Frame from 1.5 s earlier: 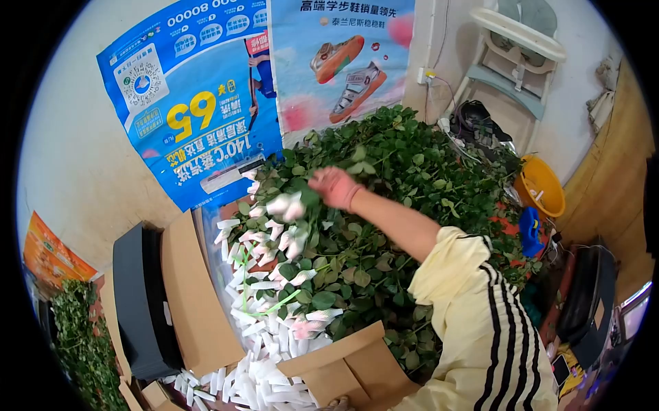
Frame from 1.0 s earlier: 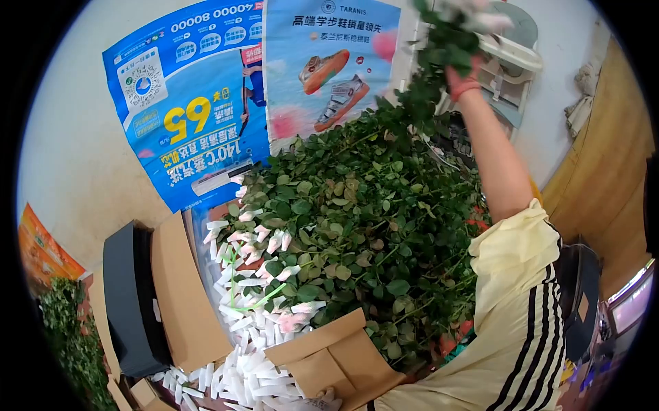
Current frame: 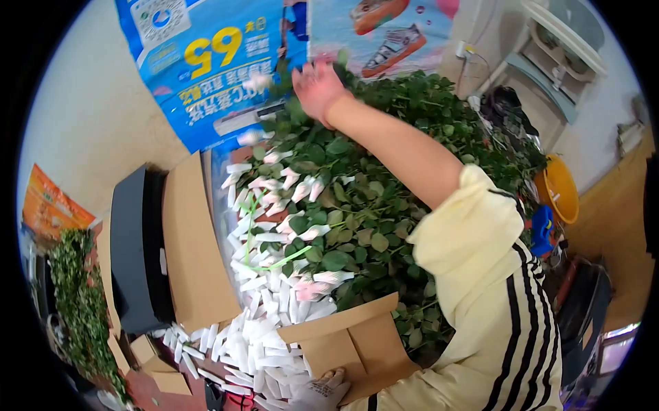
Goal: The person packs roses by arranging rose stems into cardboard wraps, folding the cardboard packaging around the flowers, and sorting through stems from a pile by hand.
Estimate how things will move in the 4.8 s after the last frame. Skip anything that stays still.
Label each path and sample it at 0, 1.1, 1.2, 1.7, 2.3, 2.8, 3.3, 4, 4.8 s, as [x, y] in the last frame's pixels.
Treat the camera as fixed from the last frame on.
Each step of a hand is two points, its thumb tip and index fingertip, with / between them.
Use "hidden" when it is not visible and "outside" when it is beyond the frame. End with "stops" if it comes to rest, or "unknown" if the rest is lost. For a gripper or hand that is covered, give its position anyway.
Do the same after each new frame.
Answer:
bunch of pink roses with leafy stems: [309, 95] [526, 90] [488, 109] [375, 223] [410, 203] [404, 232] [517, 94] [354, 199] [329, 104]
green plastic tie: [254, 252] [254, 252] [254, 252] [238, 247] [220, 241] [234, 230] [252, 217] stops
left hand: [342, 390]/[342, 378] [334, 401]/[346, 379] outside/[339, 392] [311, 253]/[302, 238] [221, 231]/[221, 229] [287, 235]/[280, 212] [313, 269]/[312, 255] [347, 284]/[351, 273] [323, 270]/[328, 248]
right hand: [314, 96]/[298, 76] [534, 56]/[538, 36] [486, 91]/[482, 59] [363, 220]/[353, 209] [403, 197]/[389, 179] [398, 220]/[393, 217] [525, 74]/[521, 39] [357, 205]/[342, 191] [365, 99]/[360, 88]

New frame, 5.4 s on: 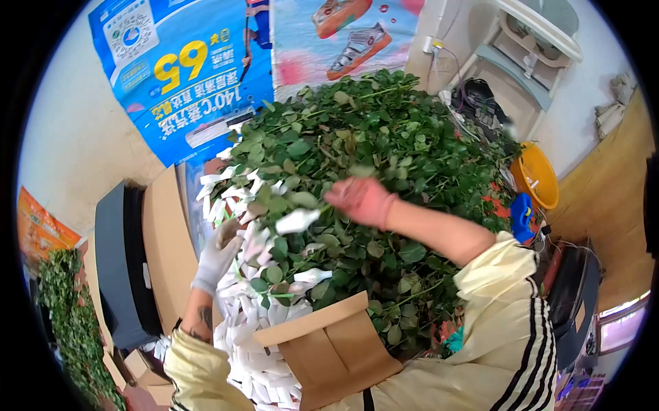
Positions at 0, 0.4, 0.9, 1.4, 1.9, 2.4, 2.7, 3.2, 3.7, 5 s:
bunch of pink roses with leafy stems: [350, 206] [456, 54] outside [474, 0] [308, 195] [319, 129] [315, 151] [301, 175] [318, 151] [494, 46]
left hand: [239, 239]/[236, 221] [266, 240]/[254, 223] [257, 231]/[260, 223] [259, 238]/[264, 225] [245, 220]/[260, 215] [256, 233]/[248, 215] [262, 232]/[253, 220] [211, 179]/[234, 172] [250, 237]/[254, 220] [301, 247]/[298, 228]
right hand: [344, 200]/[338, 197] [462, 29]/[467, 15] outside outside [299, 192]/[286, 178] [307, 128]/[301, 109] [305, 147]/[294, 130] [302, 175]/[292, 155] [310, 153]/[302, 135] [507, 35]/[511, 27]

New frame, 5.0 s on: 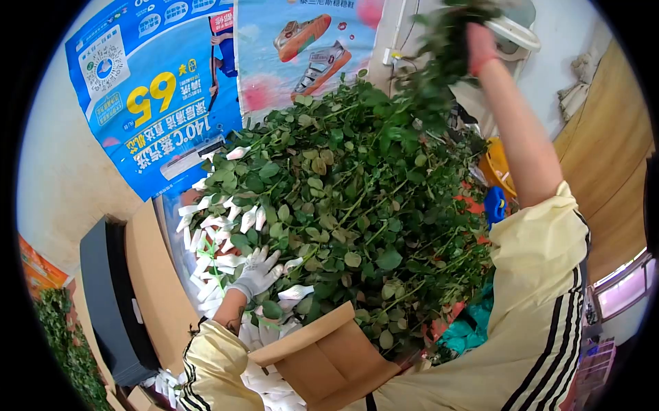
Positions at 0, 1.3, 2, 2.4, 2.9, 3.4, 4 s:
bunch of pink roses with leafy stems: [448, 51] [501, 65] [594, 72] [408, 343] [363, 355] [354, 357] [360, 351]
left hand: [282, 267]/[277, 250] [315, 260]/[301, 235] [306, 245]/[292, 218] [213, 278]/[206, 248] outside/[304, 407] [319, 395]/[312, 382] [300, 387]/[301, 374]
right hand: [459, 39]/[463, 30] [548, 20]/[529, 9] [599, 89]/[582, 77] [417, 336]/[395, 326] [363, 357]/[342, 337] [362, 369]/[339, 354] [349, 375]/[334, 365]

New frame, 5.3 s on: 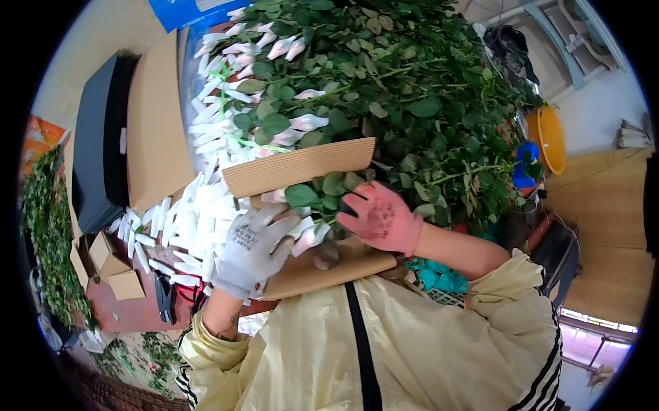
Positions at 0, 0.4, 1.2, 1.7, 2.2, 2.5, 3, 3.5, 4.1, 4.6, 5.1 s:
bunch of pink roses with leafy stems: [376, 203] [364, 203] [380, 203] [365, 208] [360, 207] [354, 209] [371, 206] [367, 212] [358, 206] stops
white mesh bud sleeve: hidden [311, 260] [387, 183] [302, 220] [300, 224] [301, 224] [582, 64] [348, 149] [278, 198] [280, 205] [280, 205]
left hand: [287, 243]/[295, 219] [289, 245]/[292, 228] [305, 246]/[308, 215] [288, 240]/[284, 206] [277, 264]/[274, 237] [275, 246]/[273, 217] [273, 230]/[277, 210] [294, 261]/[278, 213] [292, 260]/[280, 216] [289, 255]/[290, 234] [272, 250]/[272, 247]
right hand: [349, 232]/[341, 225] [374, 248]/[358, 231] [443, 178]/[443, 149] [353, 202]/[339, 173] [340, 213]/[333, 203] [338, 216]/[330, 200] [581, 94]/[584, 75] [449, 160]/[443, 141] [325, 219]/[313, 209] [328, 257]/[326, 245] [325, 259]/[320, 243]

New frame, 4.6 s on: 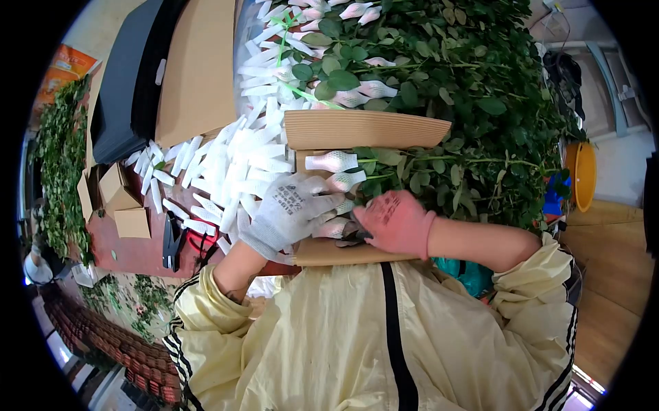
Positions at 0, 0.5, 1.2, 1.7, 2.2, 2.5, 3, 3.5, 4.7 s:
white mesh bud sleeve: [340, 208] [330, 208] stops
left hand: [332, 220]/[339, 199] [312, 213]/[310, 208] [321, 215]/[315, 200] [294, 223]/[292, 214] [306, 231]/[308, 224] [310, 232]/[310, 227] [308, 233]/[311, 229] [309, 230]/[307, 227] [317, 222]/[315, 207]
right hand: [370, 232]/[371, 219] [364, 233]/[362, 215] [362, 235]/[363, 219] [359, 235]/[363, 220] [360, 235]/[355, 211] [360, 234]/[359, 214] [359, 236]/[359, 215] [366, 234]/[364, 219] [367, 223]/[350, 204]

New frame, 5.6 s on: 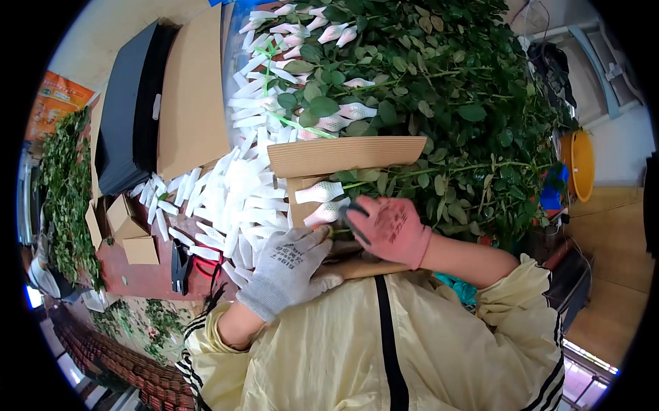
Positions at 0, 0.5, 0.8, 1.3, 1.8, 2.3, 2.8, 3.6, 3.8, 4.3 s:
white mesh bud sleeve: [326, 213] [318, 216] [320, 216] [312, 216] [314, 215] hidden hidden hidden hidden hidden
white mesh bud sleeve: [319, 192] [319, 192] [319, 192] [319, 192] [319, 192] [319, 192] [319, 192] [318, 198] [306, 196] hidden
left hand: [335, 278]/[329, 242] [333, 277]/[326, 242] [311, 229]/[310, 211] [291, 224]/[293, 215] [297, 226]/[300, 212] [325, 256]/[323, 224] [342, 260]/[332, 222] [298, 210]/[300, 197] [268, 204]/[271, 193] [292, 218]/[296, 205]
right hand: [361, 231]/[351, 217] [354, 225]/[349, 215] [356, 223]/[345, 211] [355, 223]/[345, 210] [354, 222]/[343, 210] [353, 225]/[340, 212] [353, 208]/[344, 194] [346, 200]/[339, 187] [350, 200]/[341, 186] [359, 206]/[343, 188]

